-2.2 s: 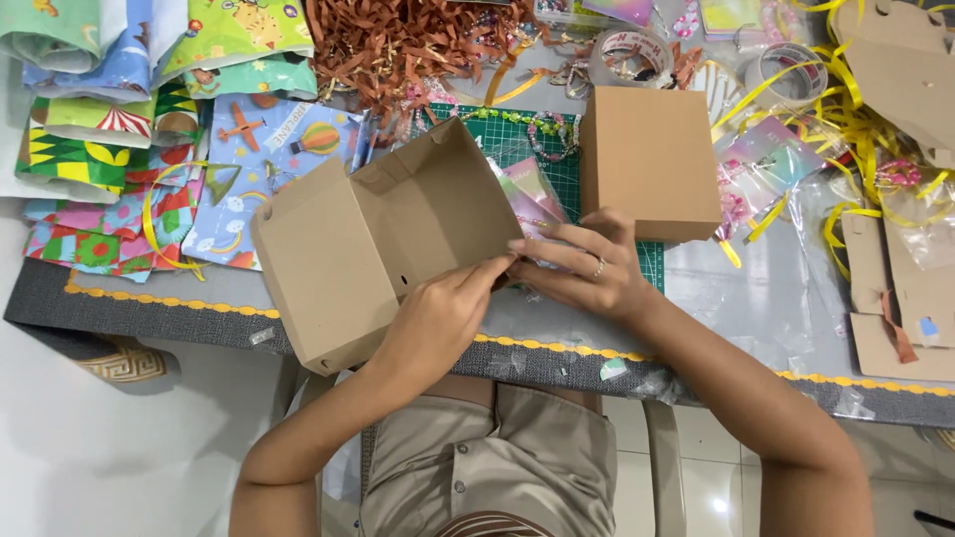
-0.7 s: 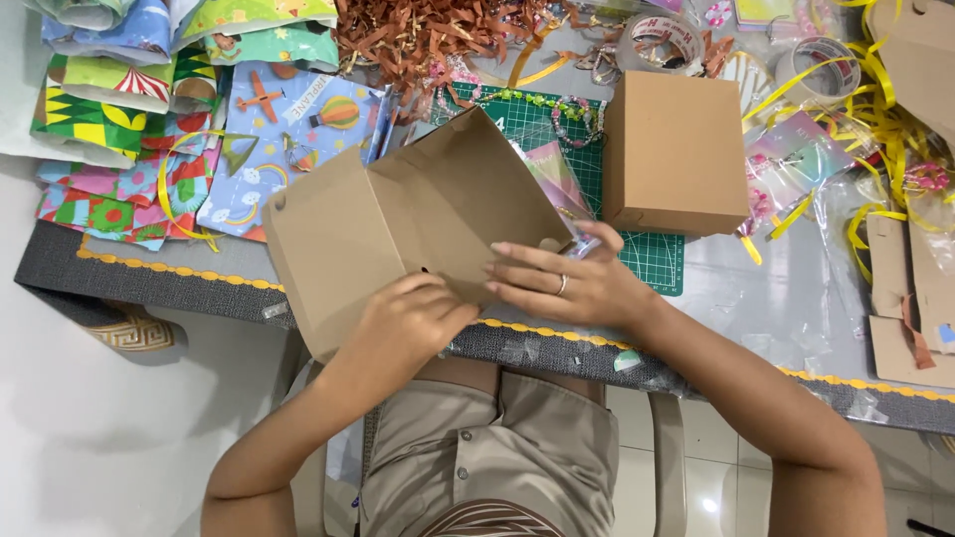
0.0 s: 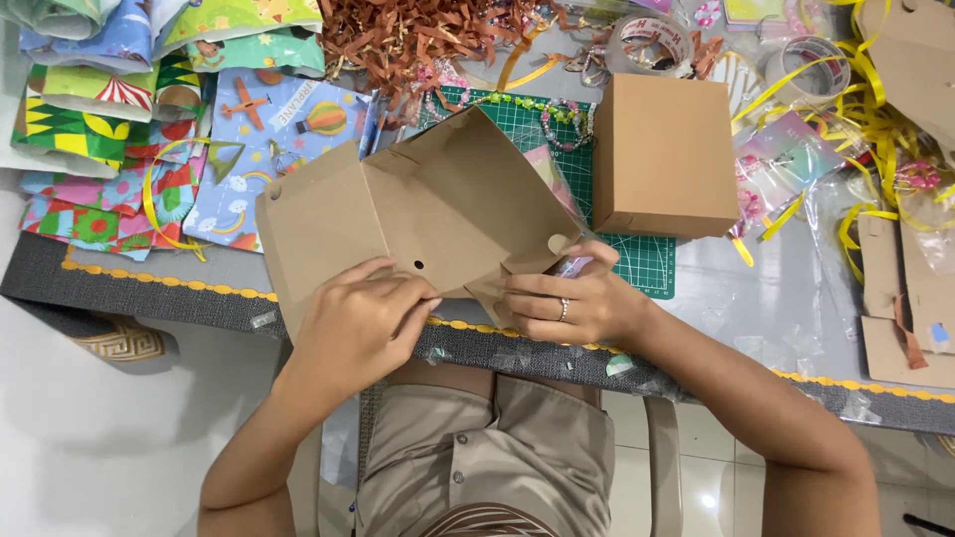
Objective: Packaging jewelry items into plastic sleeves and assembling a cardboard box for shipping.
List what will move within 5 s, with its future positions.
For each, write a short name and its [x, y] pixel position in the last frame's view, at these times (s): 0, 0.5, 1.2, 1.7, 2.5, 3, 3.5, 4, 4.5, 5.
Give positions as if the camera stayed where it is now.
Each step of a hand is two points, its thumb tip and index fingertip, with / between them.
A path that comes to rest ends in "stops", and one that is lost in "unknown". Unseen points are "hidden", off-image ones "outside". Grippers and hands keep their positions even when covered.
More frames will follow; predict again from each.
open brown cardboard box with hinged lid: [410, 236] [419, 239] [435, 251] [446, 257] [428, 248] [436, 252] [443, 259] [441, 261] [437, 249] [436, 245]
left hand: [429, 303]/[429, 303] [452, 291]/[449, 297] [489, 313]/[495, 314] [503, 296]/[503, 301] [478, 280]/[473, 285] [503, 269]/[502, 273] [512, 275]/[508, 275] [508, 280]/[506, 279] [504, 287]/[500, 283] [496, 277]/[493, 273]
right hand: [511, 316]/[519, 319] [506, 323]/[520, 327] [507, 312]/[521, 318] [514, 319]/[515, 320] [514, 298]/[508, 297] [511, 291]/[512, 294] [516, 296]/[514, 301] [512, 302]/[518, 310] [521, 292]/[513, 291] [521, 285]/[519, 288]

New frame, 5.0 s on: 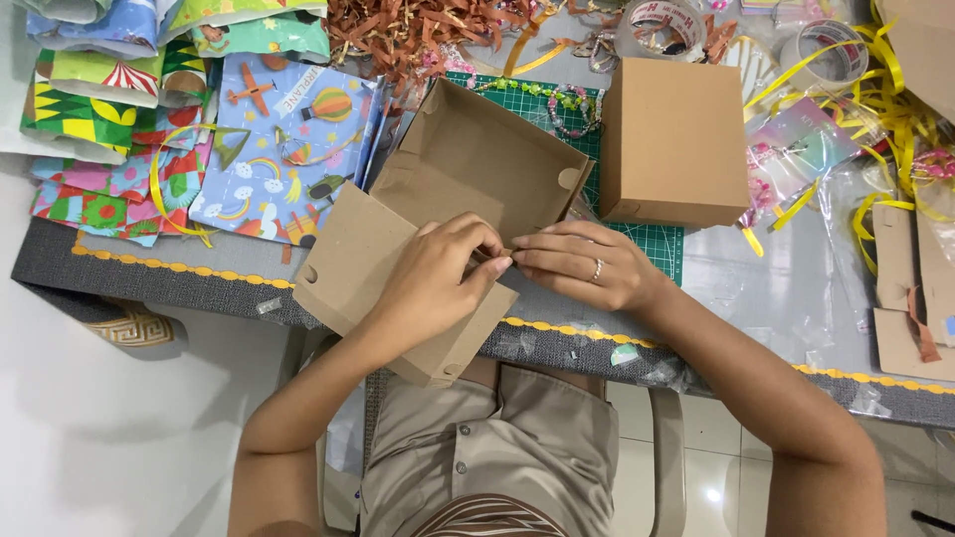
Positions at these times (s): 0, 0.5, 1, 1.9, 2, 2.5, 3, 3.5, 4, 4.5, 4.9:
left hand: [501, 264]/[498, 260] [511, 258]/[512, 258] [509, 255]/[513, 255] [509, 250]/[514, 252] [512, 247]/[516, 253] [512, 249]/[514, 261] [500, 250]/[503, 258] [499, 244]/[507, 252] [499, 251]/[511, 250] [507, 242]/[508, 243] [473, 152]/[474, 146]
right hand: [526, 271]/[524, 274] [529, 276]/[530, 282] [532, 270]/[525, 278] [529, 278]/[525, 282] [529, 277]/[527, 282] [525, 275]/[527, 279] [534, 273]/[520, 279] [527, 268]/[513, 269] [518, 266]/[522, 273] [532, 264]/[512, 258] [537, 259]/[510, 252]

